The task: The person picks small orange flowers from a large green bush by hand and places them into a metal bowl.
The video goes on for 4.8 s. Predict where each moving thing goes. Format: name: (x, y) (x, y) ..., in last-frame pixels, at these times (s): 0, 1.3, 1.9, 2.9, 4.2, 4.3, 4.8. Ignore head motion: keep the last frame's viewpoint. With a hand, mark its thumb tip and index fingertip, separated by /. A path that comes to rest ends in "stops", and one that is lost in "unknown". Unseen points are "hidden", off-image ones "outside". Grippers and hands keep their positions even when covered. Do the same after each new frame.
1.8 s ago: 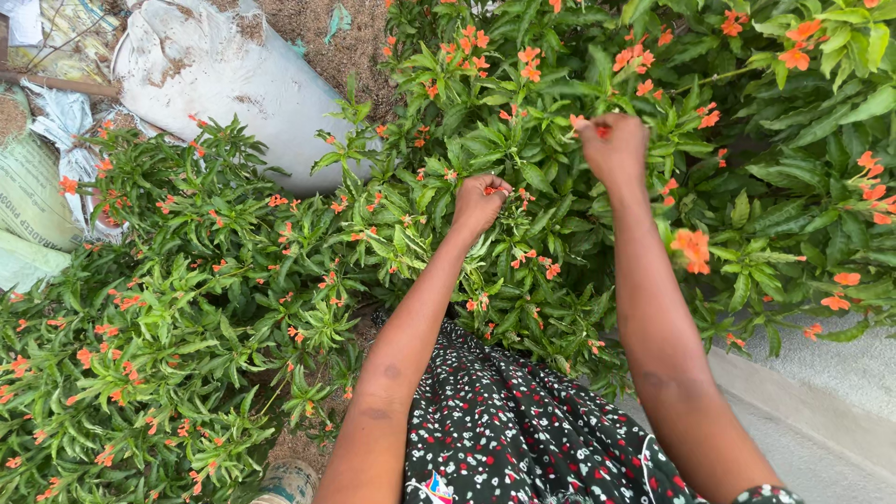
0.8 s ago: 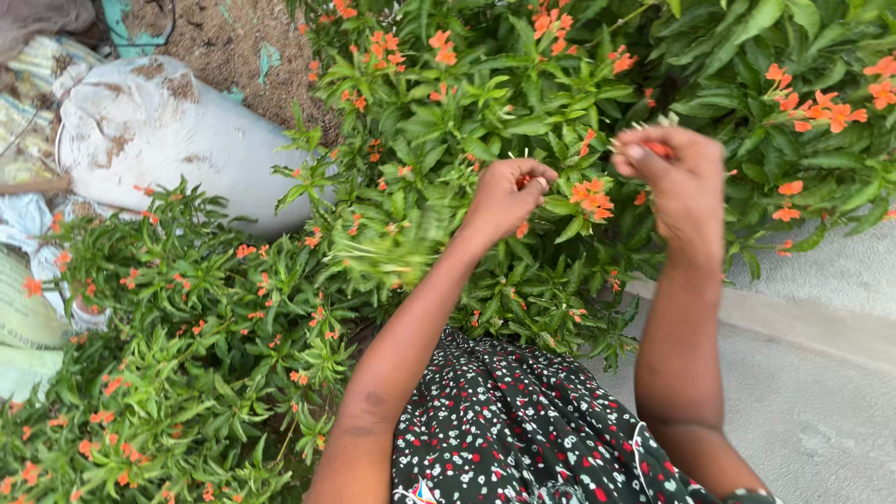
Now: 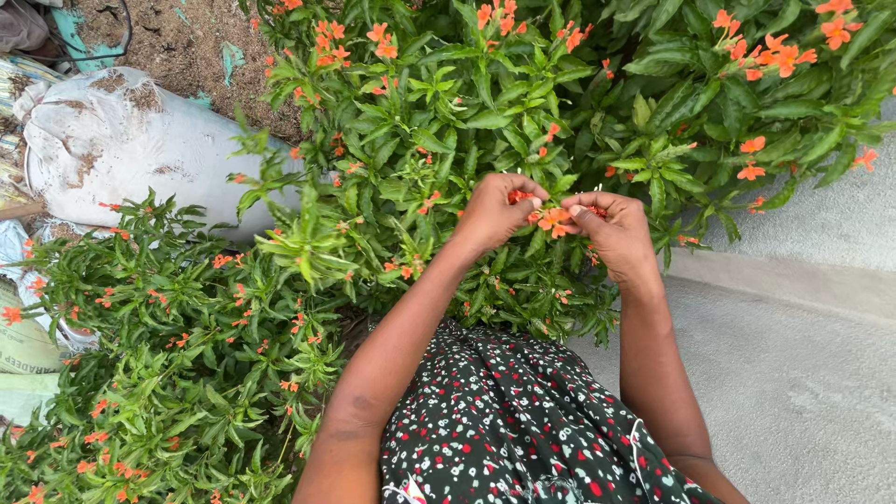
bunch of small orange flowers: (519, 196) (518, 201) (537, 184) (511, 135) (392, 82) (391, 83) (377, 75)
bunch of small orange flowers: (591, 210) (584, 214) (621, 199) (587, 29) hidden hidden outside
left hand: (536, 203)/(542, 198) (537, 200)/(538, 190) (551, 179)/(552, 170) (533, 131)/(532, 125) (409, 83)/(414, 76) (409, 84)/(414, 77) (394, 74)/(399, 65)
right hand: (572, 209)/(565, 202) (558, 206)/(566, 197) (600, 194)/(608, 184) (568, 40)/(577, 24) (510, 53)/(508, 48) (509, 56)/(511, 52) outside

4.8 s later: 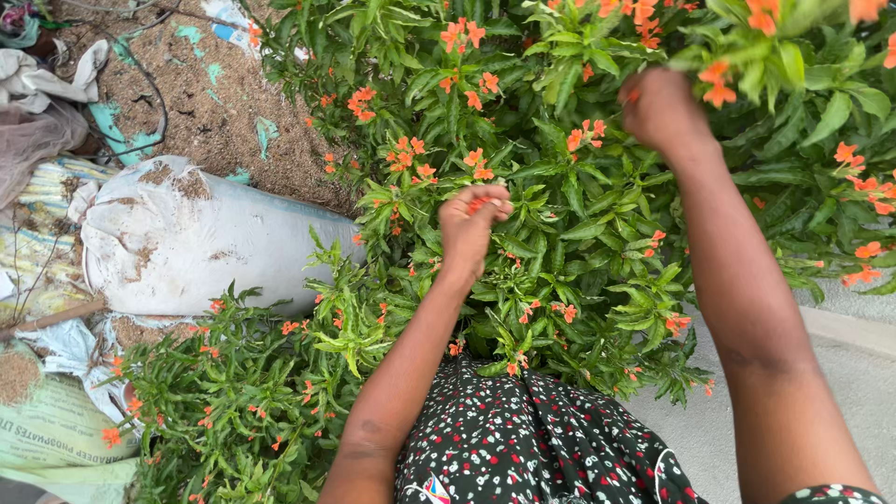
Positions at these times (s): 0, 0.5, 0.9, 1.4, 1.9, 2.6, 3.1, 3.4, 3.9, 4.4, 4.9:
bunch of small orange flowers: (480, 204) (455, 172) (441, 174) (454, 124) (472, 92) (452, 143) (447, 146) (445, 147) (444, 151) (429, 109) (426, 127)
bunch of small orange flowers: (633, 95) (500, 176) (507, 178) (513, 167) (509, 170) (510, 126) (497, 144) (509, 114) (482, 70) (483, 83) (504, 65)
left hand: (498, 202)/(503, 193) (474, 170)/(474, 169) (462, 168)/(462, 163) (477, 122)/(466, 112) (502, 82)/(480, 81) (469, 142)/(471, 144) (461, 141)/(467, 138) (458, 144)/(465, 142) (453, 143)/(460, 145) (445, 99)/(450, 97) (438, 123)/(444, 116)
right hand: (627, 104)/(616, 95) (481, 192)/(482, 176) (482, 185)/(482, 179) (490, 169)/(488, 165) (488, 173)/(486, 170) (486, 124)/(492, 126) (489, 134)/(487, 131) (504, 104)/(504, 97) (463, 69)/(464, 65) (466, 89)/(464, 83) (484, 65)/(484, 57)

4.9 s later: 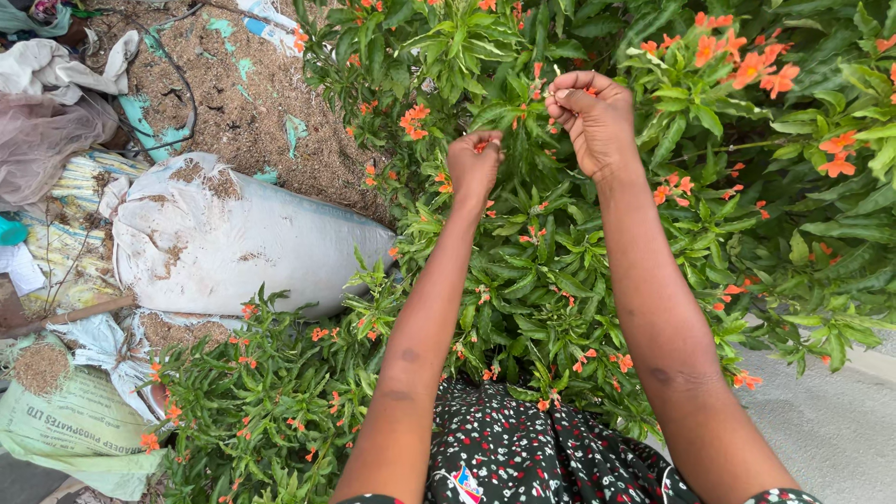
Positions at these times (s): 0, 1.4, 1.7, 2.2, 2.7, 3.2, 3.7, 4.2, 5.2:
bunch of small orange flowers: (482, 146) (476, 136) (466, 162) (414, 187) (431, 204) (449, 214) (442, 215) (444, 212) (408, 220)
bunch of small orange flowers: (584, 92) (554, 171) (555, 175) (576, 178) (487, 180) (491, 194) (486, 208) (486, 203) (495, 218)
left hand: (495, 142)/(500, 134) (491, 126)/(492, 126) (464, 154)/(467, 153) (417, 182)/(420, 185) (447, 200)/(448, 201) (456, 198)/(459, 203) (458, 212)/(458, 206) (458, 209)/(461, 205) (415, 211)/(419, 206)
right hand: (561, 92)/(562, 83) (528, 171)/(536, 169) (539, 178)/(543, 164) (553, 174)/(557, 165) (482, 185)/(472, 180) (474, 200)/(471, 195) (482, 197)/(480, 192) (485, 193)/(481, 187) (482, 233)/(478, 227)

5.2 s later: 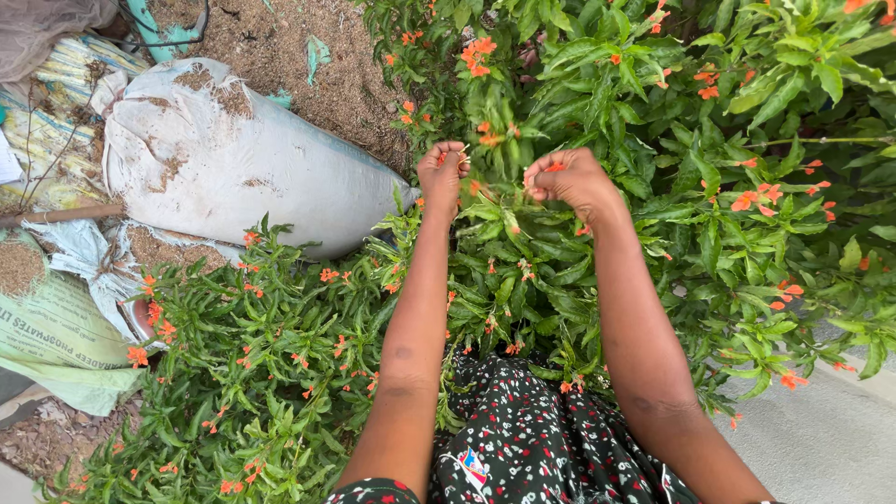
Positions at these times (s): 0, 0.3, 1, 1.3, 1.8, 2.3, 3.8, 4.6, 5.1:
bunch of small orange flowers: (447, 160) (456, 176) (468, 193) (467, 190) (469, 149) (489, 152) (473, 74) (476, 82) (467, 85)
bunch of small orange flowers: (552, 168) (547, 136) (506, 187) (503, 189) (518, 193) (520, 194) (513, 46) stops
left hand: (456, 150)/(461, 146) (476, 172)/(470, 178) (476, 184)/(480, 185) (476, 183)/(479, 184) (481, 148)/(479, 140) (500, 155)/(498, 138) (482, 56)/(483, 60) (492, 79)/(495, 73) (478, 81)/(482, 73)
right hand: (534, 182)/(531, 175) (525, 143)/(522, 137) (489, 192)/(488, 186) (496, 191)/(495, 185) (503, 199)/(501, 194) (503, 199)/(501, 195) (495, 57)/(494, 48) (501, 47)/(498, 43) (502, 59)/(500, 54)

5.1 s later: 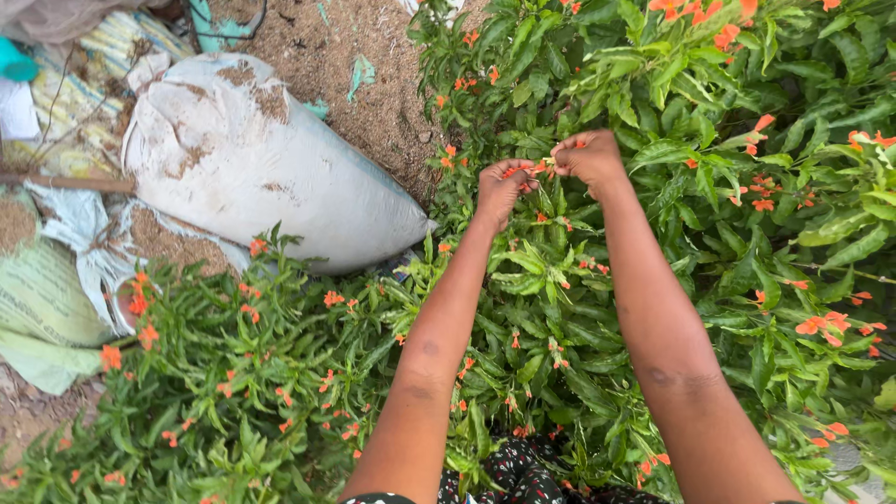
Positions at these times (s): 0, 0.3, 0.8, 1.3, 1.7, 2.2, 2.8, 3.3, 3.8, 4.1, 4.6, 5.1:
metal bowl of orange flowers: (133, 304) (133, 304) (133, 304) (133, 304) (133, 304) (133, 304) (97, 230) (119, 225) (200, 142) (194, 146) stops
bunch of small orange flowers: (514, 172) (478, 206) (405, 321) (323, 455) (207, 477) (100, 312) (87, 228) hidden hidden hidden hidden hidden
bunch of small orange flowers: (575, 144) (570, 158) (523, 260) (428, 365) (336, 304) (236, 174) (307, 153) (285, 149) (231, 123) hidden hidden hidden
left hand: (527, 172)/(532, 164) (485, 202)/(486, 193) (409, 324)/(406, 313) (318, 457)/(314, 451) (196, 480)/(190, 480) (96, 300)/(90, 298) (100, 231)/(88, 229) (154, 228)/(152, 223) (216, 173)/(217, 174) (211, 191)/(202, 173) (207, 188)/(195, 176) (366, 200)/(362, 194)
right hand: (556, 158)/(555, 152) (554, 164)/(553, 160) (506, 271)/(503, 266) (416, 378)/(411, 374) (331, 322)/(323, 316) (232, 190)/(230, 188) (303, 163)/(303, 161) (279, 157)/(279, 153) (219, 129)/(220, 126) (227, 128)/(240, 131) (334, 208)/(332, 210) (415, 133)/(433, 127)

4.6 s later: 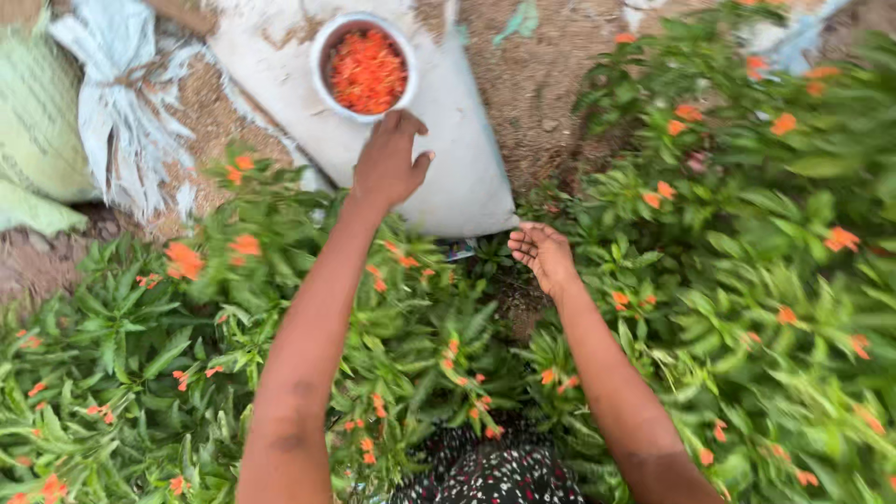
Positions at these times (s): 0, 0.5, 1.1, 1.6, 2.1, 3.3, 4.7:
left hand: (429, 158)/(420, 134) (599, 247)/(591, 236) (649, 211)/(656, 202) (631, 237)/(629, 237) (591, 313)/(585, 311) (572, 300)/(578, 299) (586, 286)/(589, 283)
right hand: (530, 226)/(522, 225) (669, 183)/(693, 185) (670, 200)/(666, 203) (683, 250)/(679, 249) (658, 296)/(657, 288) (594, 344)/(592, 340) (608, 281)/(607, 275)

